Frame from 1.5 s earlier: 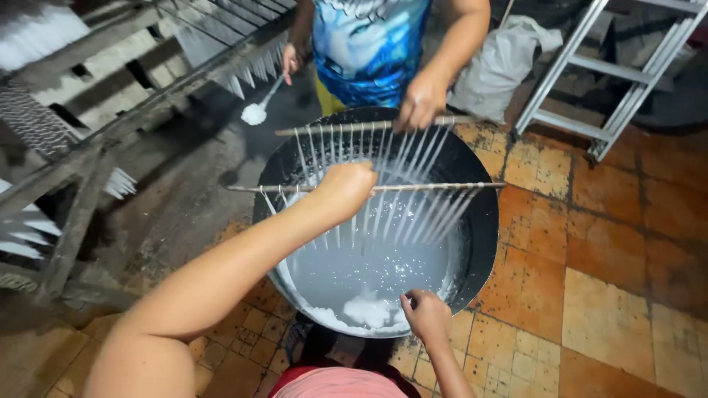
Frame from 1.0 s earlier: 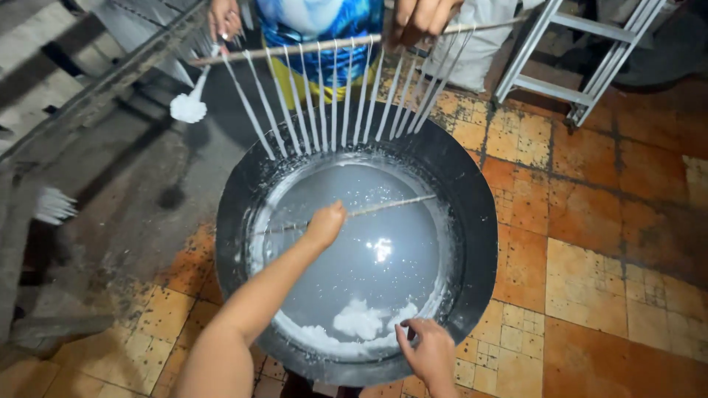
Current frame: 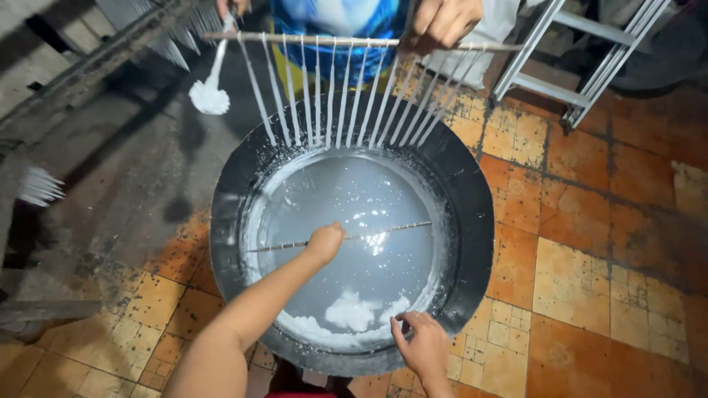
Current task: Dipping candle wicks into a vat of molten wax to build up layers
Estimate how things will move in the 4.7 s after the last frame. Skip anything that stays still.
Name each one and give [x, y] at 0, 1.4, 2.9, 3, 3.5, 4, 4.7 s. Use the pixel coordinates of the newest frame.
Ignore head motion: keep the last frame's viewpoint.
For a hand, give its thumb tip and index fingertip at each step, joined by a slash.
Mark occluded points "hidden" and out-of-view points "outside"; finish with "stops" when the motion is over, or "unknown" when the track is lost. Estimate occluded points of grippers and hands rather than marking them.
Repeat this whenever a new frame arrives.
wooden rod with hanging wax-coated wicks: [343, 238] [375, 295] [373, 309] [374, 288] [360, 270] [346, 222] [338, 242]
left hand: [331, 240]/[337, 241] [396, 255]/[357, 232] [389, 272]/[379, 263] [379, 274]/[367, 261] [359, 271]/[351, 262] [347, 225]/[342, 219] [327, 251]/[333, 249]
right hand: [393, 319]/[396, 324] [557, 273]/[549, 258] [527, 292]/[562, 263] [635, 322]/[658, 277] [458, 286]/[488, 278] [476, 291]/[490, 280] [476, 291]/[485, 285]

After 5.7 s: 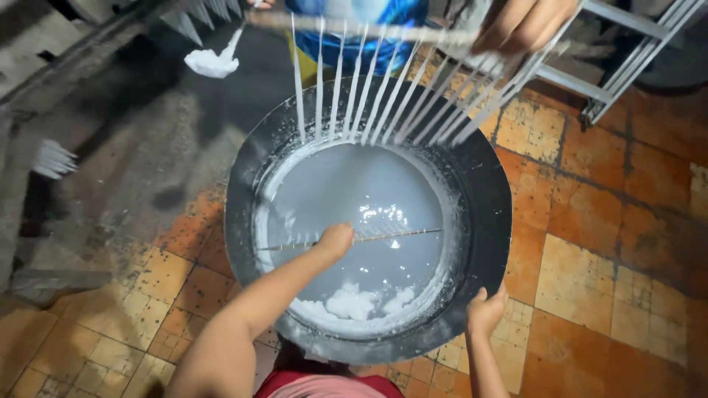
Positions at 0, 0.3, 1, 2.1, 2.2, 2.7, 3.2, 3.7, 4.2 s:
wooden rod with hanging wax-coated wicks: [352, 238] [362, 234] [427, 233] [422, 225] [408, 222] [367, 213] [353, 229] [385, 217] [431, 288]
left hand: [343, 239]/[346, 240] [355, 234]/[351, 229] [448, 198]/[423, 187] [425, 181]/[398, 175] [418, 195]/[393, 178] [359, 219]/[354, 216] [351, 233]/[348, 230] [367, 205]/[366, 206] [434, 251]/[413, 246]
right hand: [485, 290]/[501, 279] [482, 287]/[500, 275] [482, 286]/[497, 270] [481, 291]/[502, 276] [475, 288]/[500, 275] [484, 294]/[502, 281] [488, 294]/[504, 282] [479, 288]/[516, 281] outside

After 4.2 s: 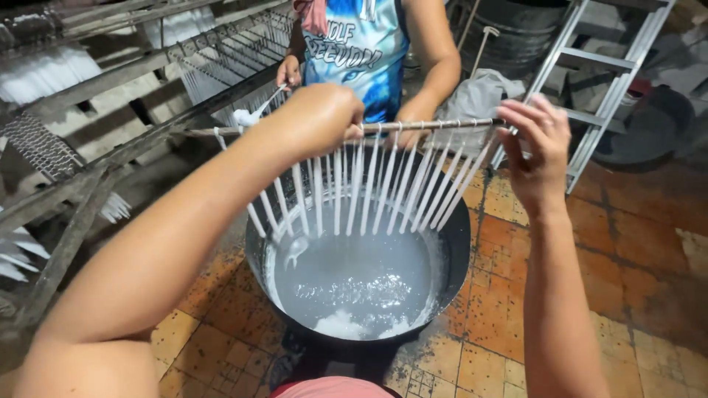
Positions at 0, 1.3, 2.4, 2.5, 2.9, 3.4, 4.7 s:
wooden rod with hanging wax-coated wicks: [363, 160] [355, 181] [351, 247] [351, 260] [351, 281] [351, 284] [385, 164]
left hand: [361, 137]/[352, 139] [362, 159]/[346, 155] [342, 249]/[344, 250] [342, 264]/[346, 264] [345, 290]/[349, 288] [342, 291]/[348, 288] [388, 133]/[385, 123]
right hand: [499, 128]/[500, 111] [497, 233]/[487, 235] [382, 288]/[386, 283] [382, 285]/[384, 279] [382, 287]/[383, 282] [381, 285]/[382, 280] [386, 302]/[386, 298]

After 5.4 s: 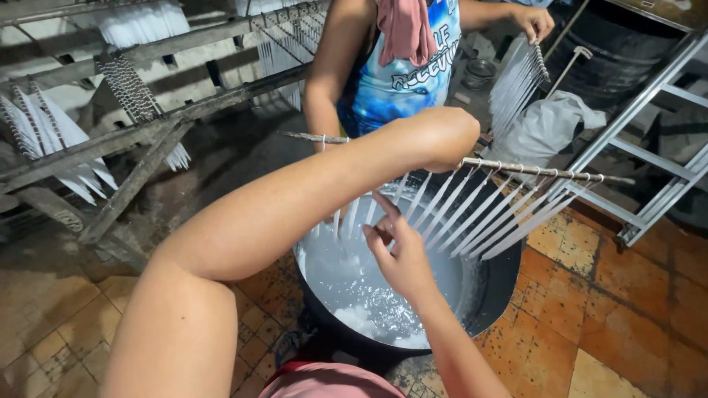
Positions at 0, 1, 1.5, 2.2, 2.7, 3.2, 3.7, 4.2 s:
wooden rod with hanging wax-coated wicks: [442, 186] [438, 191] [419, 182] [403, 206] [399, 220] [377, 261] [373, 284] [384, 256]
left hand: [460, 169]/[457, 148] [447, 174]/[441, 157] [433, 166]/[414, 161] [411, 190]/[406, 187] [396, 213]/[394, 210] [368, 266]/[374, 263] [362, 288]/[371, 284] [375, 254]/[380, 257]
right hand: [370, 230]/[375, 195] [347, 255]/[355, 248] [380, 309]/[379, 300] [410, 311]/[409, 310] [413, 307]/[413, 312] [411, 303]/[413, 312] [408, 305]/[411, 316] [411, 309]/[415, 320]

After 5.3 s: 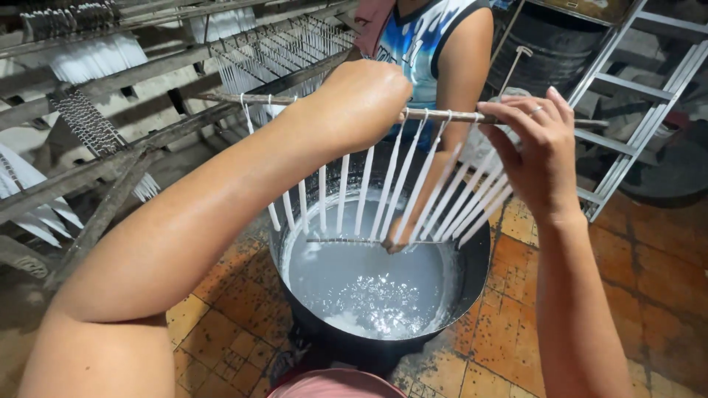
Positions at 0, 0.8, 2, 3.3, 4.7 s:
wooden rod with hanging wax-coated wicks: [393, 149] [399, 167] [389, 182] [360, 285] [393, 157]
left hand: [387, 112]/[380, 114] [418, 148]/[411, 137] [391, 167]/[385, 166] [350, 291]/[357, 291] [403, 131]/[391, 121]
right hand: [484, 126]/[482, 107] [483, 147]/[484, 137] [515, 179]/[511, 168] [407, 280]/[405, 278] [404, 301]/[403, 301]

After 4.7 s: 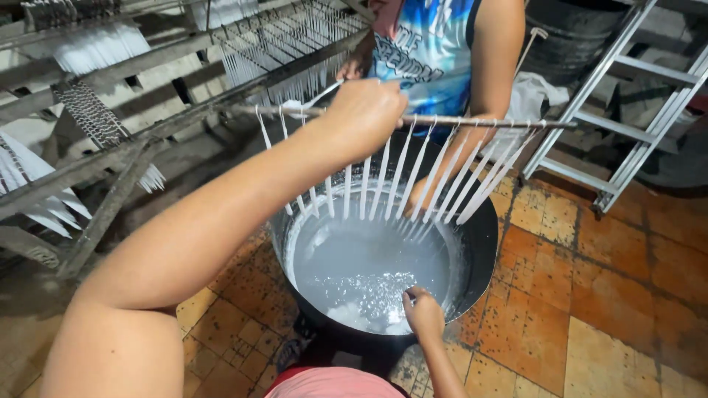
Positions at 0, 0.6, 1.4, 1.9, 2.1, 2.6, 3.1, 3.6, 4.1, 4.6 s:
wooden rod with hanging wax-coated wicks: [393, 149] [401, 115] [395, 144] [382, 227] [383, 238] [380, 241] [382, 225] [376, 216] [368, 244] [370, 236]
left hand: [404, 122]/[391, 112] [389, 54]/[399, 62] [407, 113]/[393, 106] [374, 220]/[378, 222] [374, 234]/[379, 235] [371, 238]/[378, 237] [376, 220]/[379, 223] [371, 219]/[375, 218] [359, 250]/[365, 247] [361, 239]/[368, 237]
right hand: [406, 295]/[406, 295] [406, 295]/[406, 295] [410, 302]/[407, 296] [405, 301]/[408, 299] [404, 298]/[402, 292] [401, 290]/[405, 296] [402, 289]/[405, 295] [403, 284]/[403, 290] [405, 277]/[407, 281] [403, 284]/[406, 290]

